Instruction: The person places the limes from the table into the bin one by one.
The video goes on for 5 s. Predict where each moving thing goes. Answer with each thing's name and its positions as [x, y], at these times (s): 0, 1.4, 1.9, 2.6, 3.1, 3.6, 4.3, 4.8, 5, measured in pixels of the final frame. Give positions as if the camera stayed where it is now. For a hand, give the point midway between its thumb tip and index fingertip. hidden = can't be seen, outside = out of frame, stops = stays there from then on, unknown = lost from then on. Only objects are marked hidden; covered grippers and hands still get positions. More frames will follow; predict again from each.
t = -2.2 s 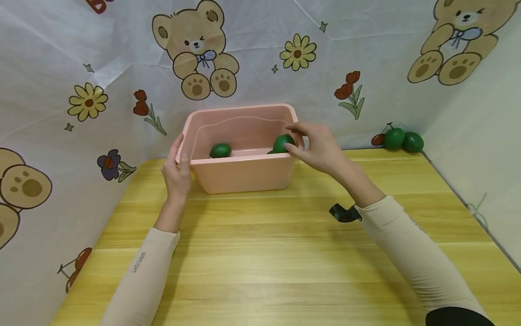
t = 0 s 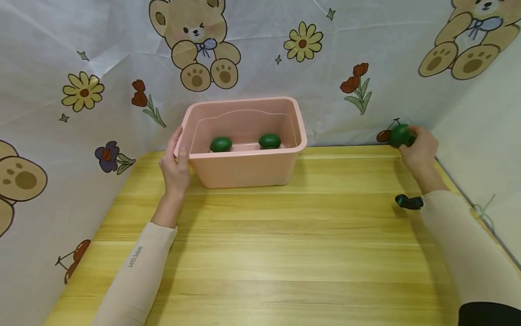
green lime: [400, 136] [400, 136] [373, 136] [333, 131] [306, 127] [289, 136] [278, 146] stops
right hand: [411, 134] [406, 132] [381, 136] [341, 129] [313, 126] [296, 135] [332, 132] [376, 127] [387, 129]

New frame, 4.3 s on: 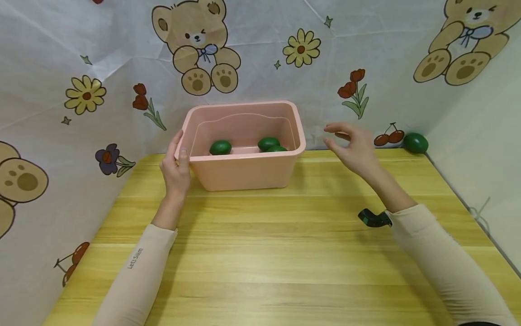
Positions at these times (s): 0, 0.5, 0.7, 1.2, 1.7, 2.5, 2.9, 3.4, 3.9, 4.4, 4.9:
green lime: [415, 143] [415, 143] [415, 143] [414, 141] [416, 142] [415, 141] [412, 142] [391, 138] [357, 142] [335, 133] [301, 129]
right hand: [329, 135] [372, 131] [384, 133] [414, 135] [430, 140] [422, 139] [420, 140] [397, 136] [363, 141] [341, 132] [306, 130]

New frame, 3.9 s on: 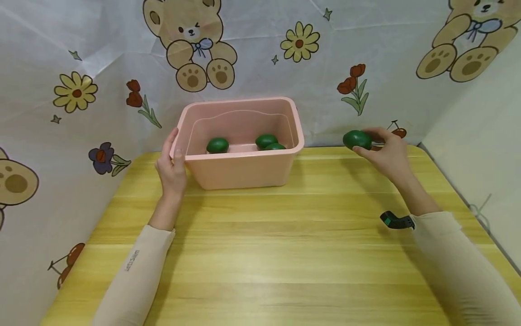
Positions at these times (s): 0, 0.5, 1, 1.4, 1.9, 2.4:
green lime: [357, 140] [335, 131] [300, 127] [284, 138] [281, 145] [281, 145]
right hand: [364, 139] [341, 130] [304, 128] [286, 137] [297, 135] [328, 137]

